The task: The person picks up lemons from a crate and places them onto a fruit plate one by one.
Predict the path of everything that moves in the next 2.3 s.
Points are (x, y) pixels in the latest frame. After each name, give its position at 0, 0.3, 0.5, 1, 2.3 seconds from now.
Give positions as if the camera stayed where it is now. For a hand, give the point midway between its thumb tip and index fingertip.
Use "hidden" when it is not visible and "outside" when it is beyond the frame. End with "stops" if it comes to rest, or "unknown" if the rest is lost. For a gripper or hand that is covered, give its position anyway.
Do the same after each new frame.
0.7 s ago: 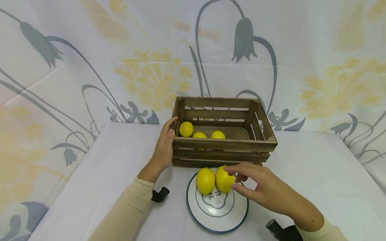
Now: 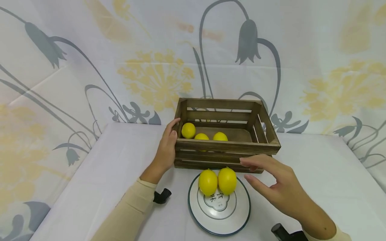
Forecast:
right hand: (243, 169) (248, 166) (248, 163) (239, 130) unknown

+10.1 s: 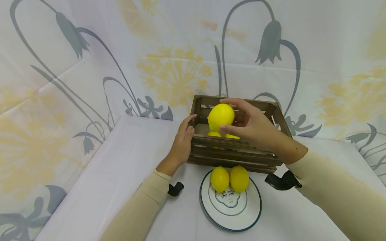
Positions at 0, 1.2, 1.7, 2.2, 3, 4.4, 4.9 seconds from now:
yellow lemon: (221, 118) (242, 165) (237, 175) (236, 185) (235, 195) (228, 202) (228, 202)
right hand: (222, 117) (243, 162) (236, 172) (236, 184) (233, 194) (225, 200) (225, 200)

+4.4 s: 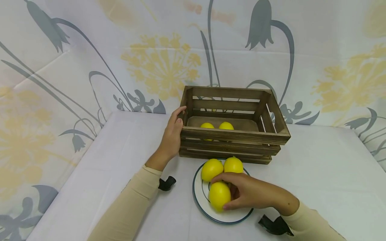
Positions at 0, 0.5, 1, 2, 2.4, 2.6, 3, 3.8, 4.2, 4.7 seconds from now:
right hand: (217, 194) (217, 194) (218, 192) (224, 183) (227, 179) (231, 176) (233, 164) (240, 131) (239, 109) unknown

